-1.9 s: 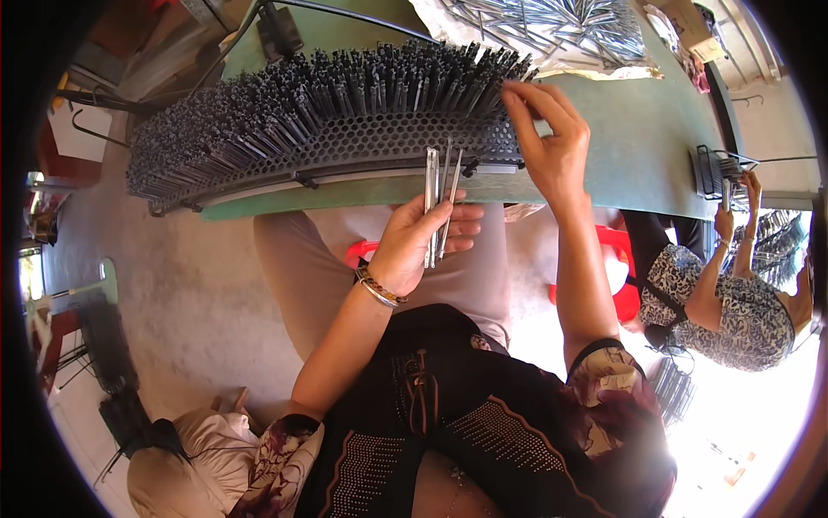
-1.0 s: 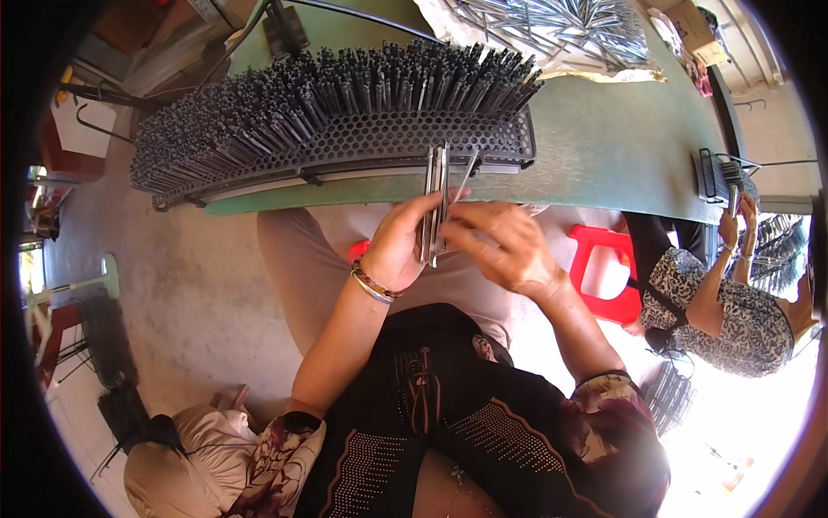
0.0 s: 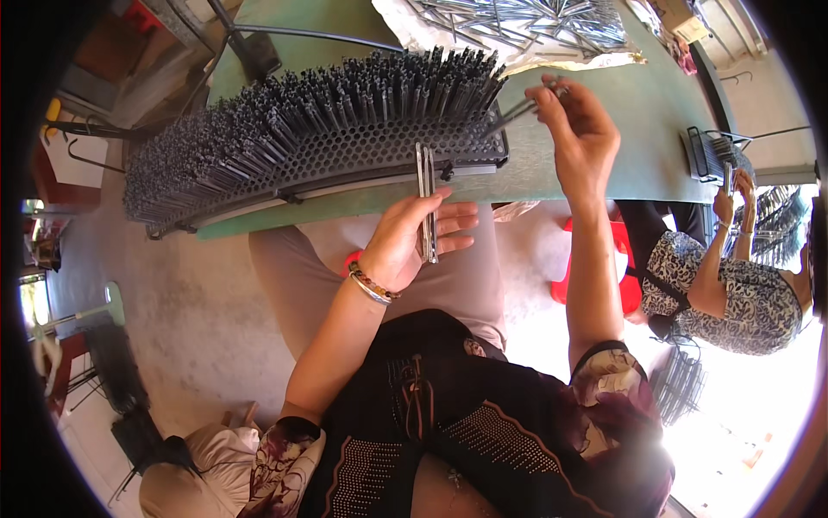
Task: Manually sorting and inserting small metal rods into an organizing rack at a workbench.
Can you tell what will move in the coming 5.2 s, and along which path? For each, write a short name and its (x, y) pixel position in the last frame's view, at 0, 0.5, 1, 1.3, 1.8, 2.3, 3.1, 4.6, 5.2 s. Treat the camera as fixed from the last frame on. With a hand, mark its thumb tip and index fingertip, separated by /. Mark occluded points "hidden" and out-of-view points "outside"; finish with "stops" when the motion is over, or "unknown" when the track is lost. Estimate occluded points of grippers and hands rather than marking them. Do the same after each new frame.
thin metal rods: (520, 110) (493, 85) (485, 80) hidden hidden hidden hidden hidden hidden
thin metal rods: hidden hidden hidden hidden hidden hidden hidden (534, 130) (506, 93)
left hand: (435, 195)/(456, 190) (427, 202)/(451, 199) (427, 204)/(449, 198) (432, 206)/(447, 194) (435, 210)/(452, 199) (438, 214)/(455, 202) (431, 210)/(453, 199) (423, 198)/(448, 197) (434, 205)/(450, 193)
right hand: (540, 97)/(542, 81) (505, 78)/(507, 65) (490, 90)/(491, 61) (489, 92)/(488, 64) (456, 155)/(456, 147) (485, 79)/(482, 63) (445, 177)/(447, 171) (550, 116)/(542, 105) (518, 78)/(519, 73)

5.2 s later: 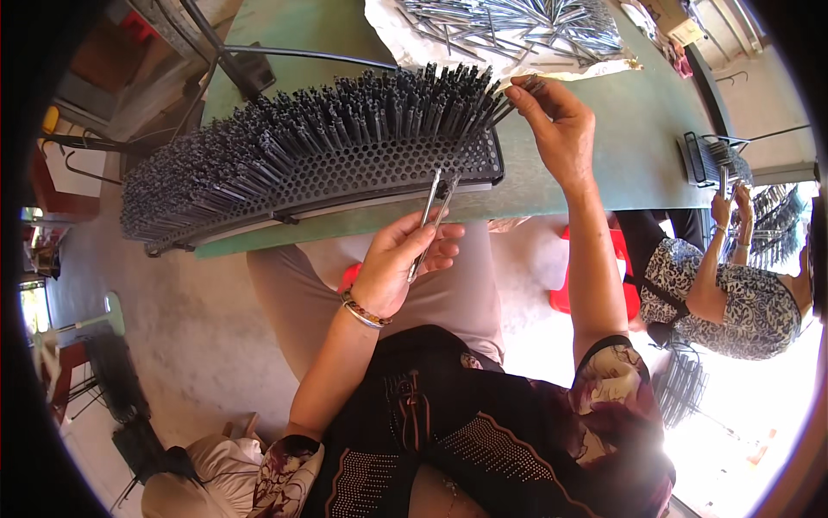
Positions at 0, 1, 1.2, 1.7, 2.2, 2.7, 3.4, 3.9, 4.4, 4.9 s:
small bunch of metal rods: (431, 224) (429, 227) (427, 222) (396, 199) (307, 128) hidden hidden hidden hidden hidden
thin metal rods: (502, 109) (482, 112) hidden hidden hidden hidden hidden hidden hidden hidden
left hand: (429, 225)/(446, 212) (427, 227)/(448, 214) (422, 226)/(445, 211) (373, 228)/(398, 215) (359, 246)/(374, 227) (361, 244)/(376, 227) (367, 245)/(380, 227) (411, 248)/(422, 233) (447, 257)/(456, 242) (456, 250)/(467, 240)
right hand: (513, 93)/(515, 87) (509, 98)/(514, 85) (491, 138)/(494, 127) (396, 168)/(391, 157) (306, 116)/(313, 97) (300, 130)/(293, 98) (313, 133)/(306, 113) (533, 64)/(532, 42) (507, 34)/(513, 5) (503, 28)/(499, 4)

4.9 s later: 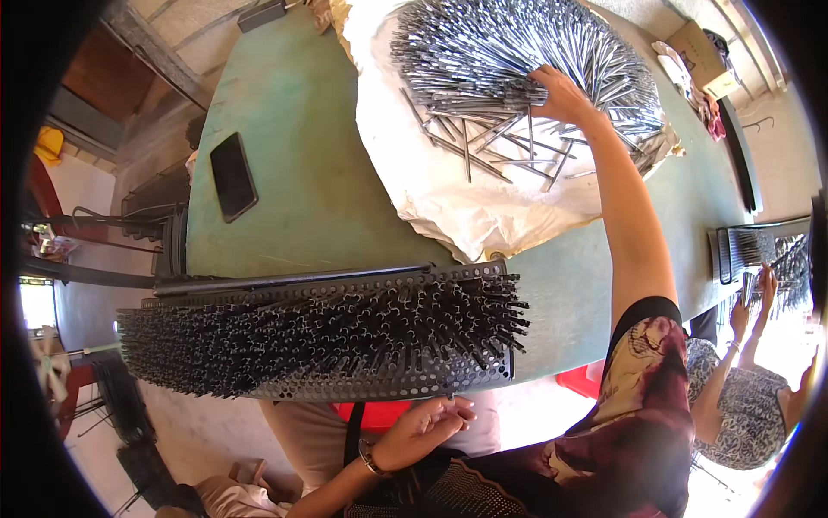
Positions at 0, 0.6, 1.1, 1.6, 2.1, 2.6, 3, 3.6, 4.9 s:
large bundle of metal rods: (502, 93) (506, 100) (500, 103) (570, 81) (555, 89) (541, 105) (541, 117) (537, 107) (461, 63)
left hand: (457, 423)/(470, 408) (461, 420)/(473, 405) (467, 419)/(479, 404) (474, 418)/(483, 404) (476, 416)/(486, 403) (522, 403)/(530, 375) (534, 178)/(504, 136) (499, 165)/(478, 116) (503, 49)/(499, 54)
right hand: (533, 108)/(529, 74) (530, 117)/(534, 91) (526, 118)/(532, 99) (556, 54)/(563, 59) (556, 50)/(557, 54) (567, 68)/(563, 77) (566, 78)/(563, 82) (546, 81)/(548, 78) (530, 82)/(491, 76)

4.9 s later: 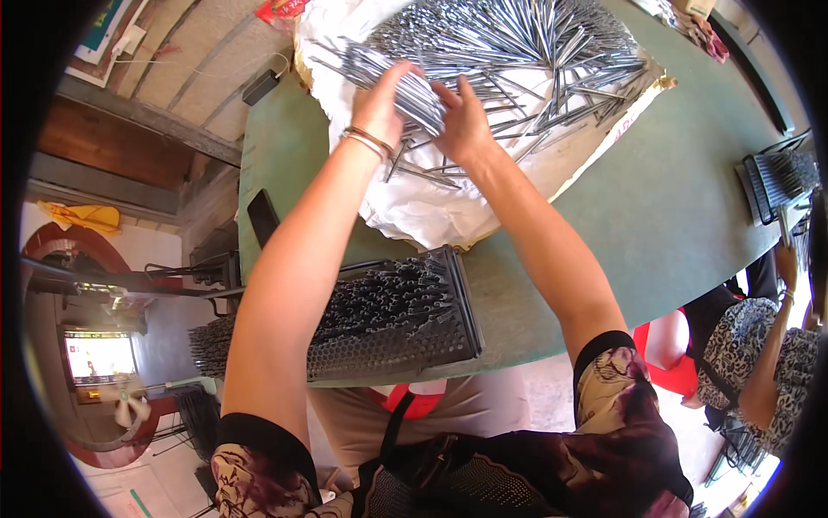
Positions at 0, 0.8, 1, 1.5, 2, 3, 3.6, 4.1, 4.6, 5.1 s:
large bundle of metal rods: (395, 88) (314, 77) (281, 154) (308, 432) (366, 429) (352, 426) (359, 425) (359, 413) (352, 423) (353, 422)
pair of thin metal rods: hidden hidden hidden (438, 399) (385, 388) (313, 336) (283, 351) hidden hidden hidden
left hand: (409, 66)/(412, 70) (291, 45)/(304, 51) (240, 130)/(262, 130) (321, 431)/(327, 423) (378, 430)/(386, 416) (361, 429)/(371, 417) (368, 431)/(377, 413) (367, 417)/(374, 397) (359, 432)/(368, 404) (360, 431)/(368, 400)
right hand: (464, 77)/(433, 86) (405, 76)/(389, 81) (360, 130)/(359, 115) (428, 402)/(424, 361) (377, 387)/(372, 368) (306, 336)/(301, 317) (289, 347)/(275, 339) (295, 331)/(275, 301) (301, 327)/(284, 313) (300, 337)/(285, 335)

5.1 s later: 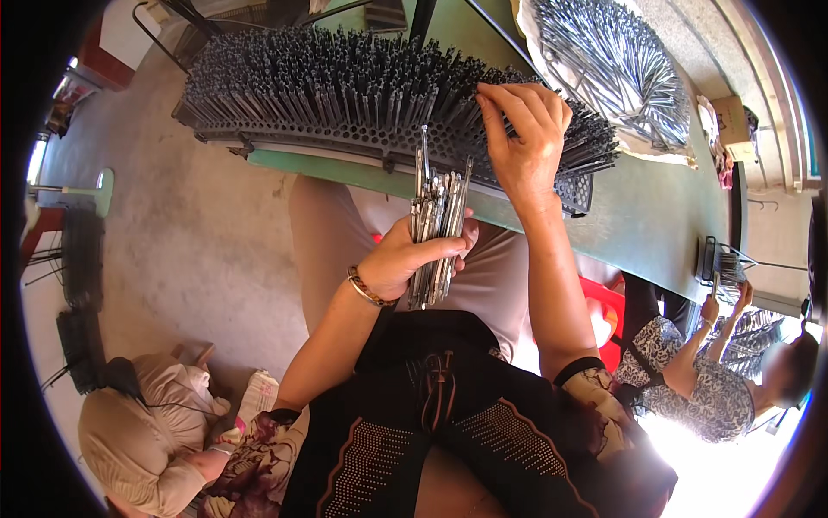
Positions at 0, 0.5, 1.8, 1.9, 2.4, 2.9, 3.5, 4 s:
large bundle of metal rods: (437, 236) (446, 237) (445, 244) (452, 246) stops
thin metal rods: hidden hidden (466, 168) (471, 176) (541, 119) (524, 110) hidden hidden
left hand: (463, 243)/(470, 214) (471, 245)/(476, 217) (474, 260)/(478, 239) (477, 265)/(480, 243) (482, 254)/(493, 224) (477, 242)/(483, 219) stops
right hand: (486, 100)/(488, 85) (478, 163)/(476, 164) (497, 135)/(500, 121) (476, 171)/(472, 162) (554, 104)/(548, 104) (522, 102)/(530, 96) (515, 108)/(520, 93) (488, 191)/(482, 191)

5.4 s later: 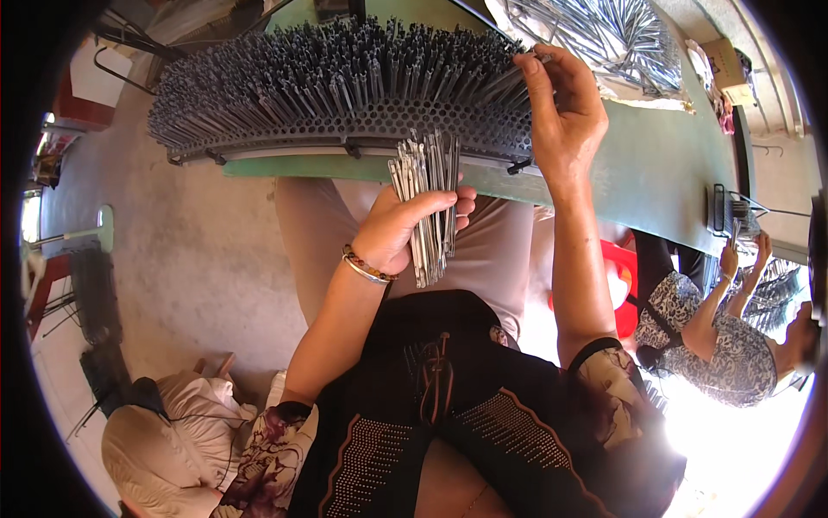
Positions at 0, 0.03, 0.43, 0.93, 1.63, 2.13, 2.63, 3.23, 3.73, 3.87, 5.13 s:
thin metal rods: (507, 78) (505, 79) (507, 78) (490, 87) hidden hidden hidden hidden hidden hidden hidden
thin metal rod: hidden hidden hidden hidden hidden (500, 157) (512, 85) hidden hidden hidden hidden
thin metal rods: hidden hidden hidden hidden hidden hidden hidden hidden (511, 204) (486, 200) (549, 107)
left hand: (450, 197)/(460, 179) (450, 196)/(460, 178) (453, 192)/(459, 179) (454, 194)/(459, 184) (456, 196)/(462, 190) (462, 190)/(467, 178) (463, 195)/(470, 185) (449, 189)/(460, 178) (453, 197)/(462, 189) (461, 213)/(471, 200) (457, 201)/(466, 188)
right hand: (526, 66)/(534, 51) (523, 65)/(533, 50) (531, 59)/(545, 50) (509, 66)/(527, 38) (504, 82)/(511, 70) (515, 124)/(514, 112) (519, 74)/(533, 53) (485, 240)/(462, 223) (528, 192)/(527, 173) (503, 174)/(495, 163) (570, 84)/(566, 74)

